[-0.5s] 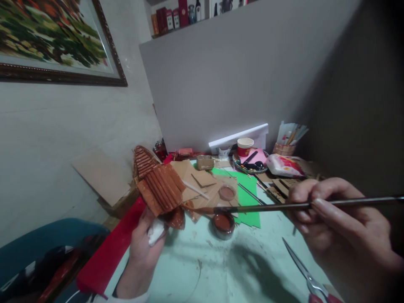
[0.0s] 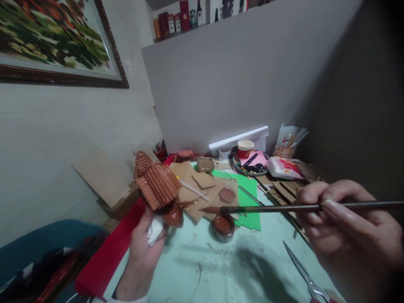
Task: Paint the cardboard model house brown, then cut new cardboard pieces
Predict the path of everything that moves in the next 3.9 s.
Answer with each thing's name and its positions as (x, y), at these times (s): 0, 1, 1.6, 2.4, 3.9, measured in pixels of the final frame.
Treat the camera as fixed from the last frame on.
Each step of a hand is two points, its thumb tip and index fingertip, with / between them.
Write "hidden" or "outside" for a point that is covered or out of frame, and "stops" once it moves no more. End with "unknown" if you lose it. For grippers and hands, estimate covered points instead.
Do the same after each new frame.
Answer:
long wooden paintbrush: (302, 208) (284, 206) (275, 209) (276, 210) (268, 214)
right hand: (314, 201)/(327, 205) (296, 202)/(306, 207) (288, 209)/(299, 209) (283, 207)/(294, 211) (268, 213)/(278, 216)

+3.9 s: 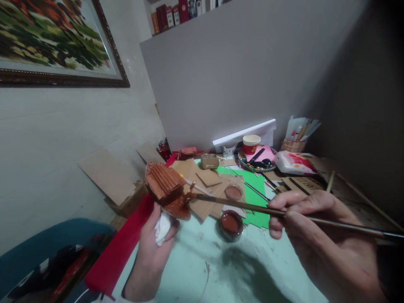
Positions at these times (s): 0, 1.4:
long wooden paintbrush: (284, 215) (314, 201)
right hand: (284, 214)/(295, 217) (334, 201)/(335, 203)

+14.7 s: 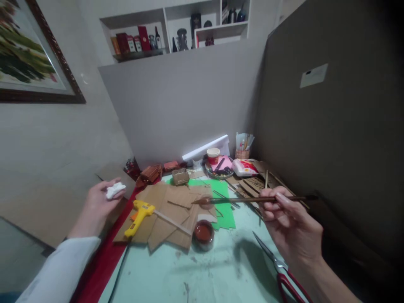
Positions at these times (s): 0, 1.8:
long wooden paintbrush: (256, 199) (175, 250)
crumpled white tissue: (115, 191) (172, 266)
left hand: (114, 175)/(118, 177) (179, 244)/(177, 240)
right hand: (276, 193)/(274, 196) (242, 236)/(235, 239)

